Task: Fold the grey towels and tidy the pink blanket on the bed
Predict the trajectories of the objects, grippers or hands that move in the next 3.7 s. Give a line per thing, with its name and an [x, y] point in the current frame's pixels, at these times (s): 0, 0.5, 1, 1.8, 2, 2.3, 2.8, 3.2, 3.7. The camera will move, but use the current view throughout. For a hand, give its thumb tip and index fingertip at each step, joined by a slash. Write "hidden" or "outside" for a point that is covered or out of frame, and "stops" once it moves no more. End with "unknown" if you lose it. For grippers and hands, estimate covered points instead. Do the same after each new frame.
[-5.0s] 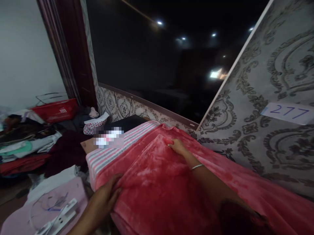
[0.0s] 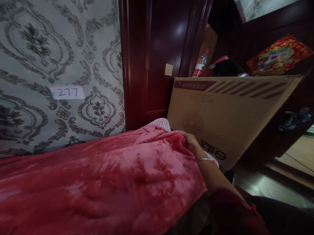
pink fleece blanket: hidden [35, 229] outside outside outside outside outside outside outside

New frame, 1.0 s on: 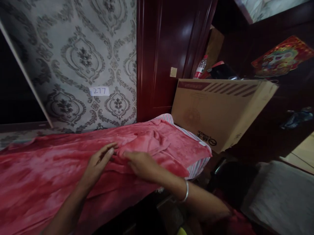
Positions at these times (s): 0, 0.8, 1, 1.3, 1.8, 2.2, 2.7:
pink fleece blanket: [83, 166] [83, 174] [82, 174] [83, 170] [86, 169] stops
left hand: [114, 149]/[117, 144] [123, 171]/[129, 165] [122, 168]/[125, 166] [121, 161]/[123, 162] [118, 158]/[119, 159] [115, 159]/[114, 158] [114, 160]/[109, 165]
right hand: [130, 162]/[122, 159] [165, 154]/[163, 151] [164, 152]/[163, 152] [169, 152]/[165, 152] [164, 154]/[161, 152] [165, 150]/[162, 150] [167, 148]/[163, 148]

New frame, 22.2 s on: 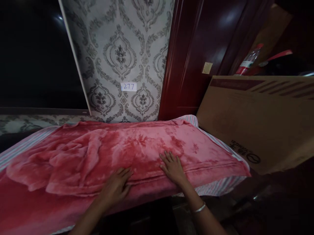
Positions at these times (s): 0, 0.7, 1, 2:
left hand: [127, 181]/[134, 171] [138, 148]/[137, 141] [138, 147]/[137, 140] [142, 137]/[140, 132]
right hand: [161, 165]/[160, 155] [185, 143]/[184, 138] [190, 138]/[191, 134] [185, 127]/[186, 125]

